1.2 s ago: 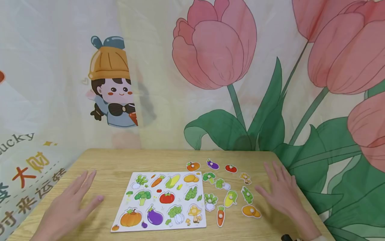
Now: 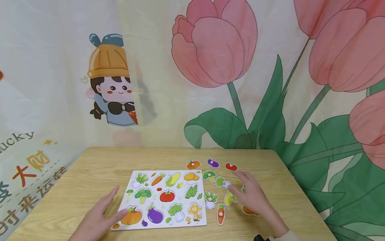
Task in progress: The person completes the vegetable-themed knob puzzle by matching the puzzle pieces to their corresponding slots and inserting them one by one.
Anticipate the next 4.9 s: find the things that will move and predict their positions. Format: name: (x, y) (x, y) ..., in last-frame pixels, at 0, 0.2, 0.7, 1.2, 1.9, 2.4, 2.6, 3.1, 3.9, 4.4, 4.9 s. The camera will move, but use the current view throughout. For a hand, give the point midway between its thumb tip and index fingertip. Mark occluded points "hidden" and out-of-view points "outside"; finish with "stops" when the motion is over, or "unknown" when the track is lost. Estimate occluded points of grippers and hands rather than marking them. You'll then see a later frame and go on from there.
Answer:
white radish puzzle piece with green leaves: (211, 199) (211, 199) (211, 199) (211, 199) (209, 200) (209, 200) (210, 199) (199, 189) (172, 180) (157, 180) (148, 180)
left hand: (116, 195) (118, 197) (119, 203) (119, 208) stops
right hand: (219, 177) (214, 179) (205, 183) (199, 193) (199, 198) (199, 198) (200, 196) (190, 186) (165, 178) (151, 177) (142, 178)

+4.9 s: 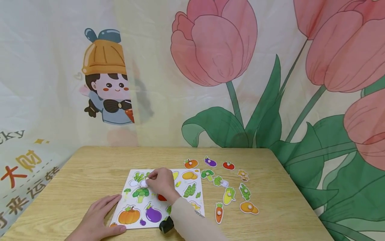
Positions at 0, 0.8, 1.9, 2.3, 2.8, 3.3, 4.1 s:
white radish puzzle piece with green leaves: (146, 180) (140, 179) stops
right hand: (139, 178) (134, 177) (129, 177) (128, 177) (128, 177) (133, 172) (157, 162)

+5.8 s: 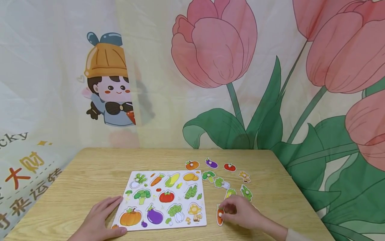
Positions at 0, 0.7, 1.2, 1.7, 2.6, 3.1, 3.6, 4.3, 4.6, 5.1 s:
orange carrot puzzle piece: (220, 215) (221, 215) (217, 208) (204, 200) (182, 186) (172, 182) (165, 180) (158, 179) stops
right hand: (209, 211) (209, 213) (207, 207) (194, 199) (173, 185) (164, 181) (157, 180) (151, 177) stops

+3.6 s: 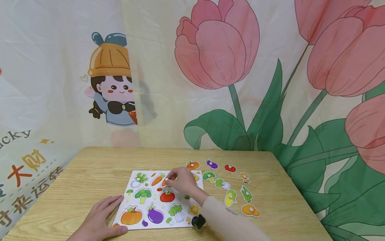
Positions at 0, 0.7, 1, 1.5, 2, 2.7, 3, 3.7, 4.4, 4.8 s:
orange carrot puzzle piece: (166, 180) (159, 179) stops
right hand: (158, 179) (151, 177) (151, 178) (150, 178) (149, 178) (148, 178) (148, 178) (150, 180) (173, 174) (192, 174)

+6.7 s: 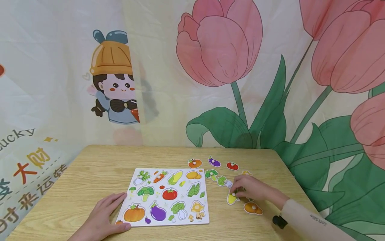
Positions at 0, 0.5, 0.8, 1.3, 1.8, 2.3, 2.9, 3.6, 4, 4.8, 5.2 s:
yellow and green corn puzzle piece: (233, 196) (232, 197) (231, 197) (231, 196) (230, 196) (230, 196) (231, 196) (216, 187) (196, 183) (178, 177) (176, 177)
right hand: (222, 194) (221, 194) (221, 194) (221, 195) (220, 195) (219, 194) (220, 194) (206, 185) (188, 181) (169, 174) (167, 175)

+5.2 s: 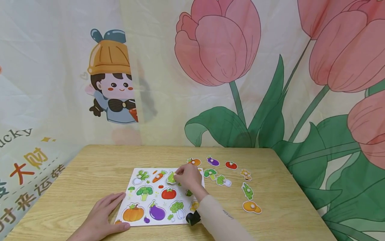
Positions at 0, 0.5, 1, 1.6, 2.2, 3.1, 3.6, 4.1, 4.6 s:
right hand: (166, 174) (166, 175) (166, 175) (165, 175) (166, 174) (208, 172) (234, 193) (239, 203) (240, 206)

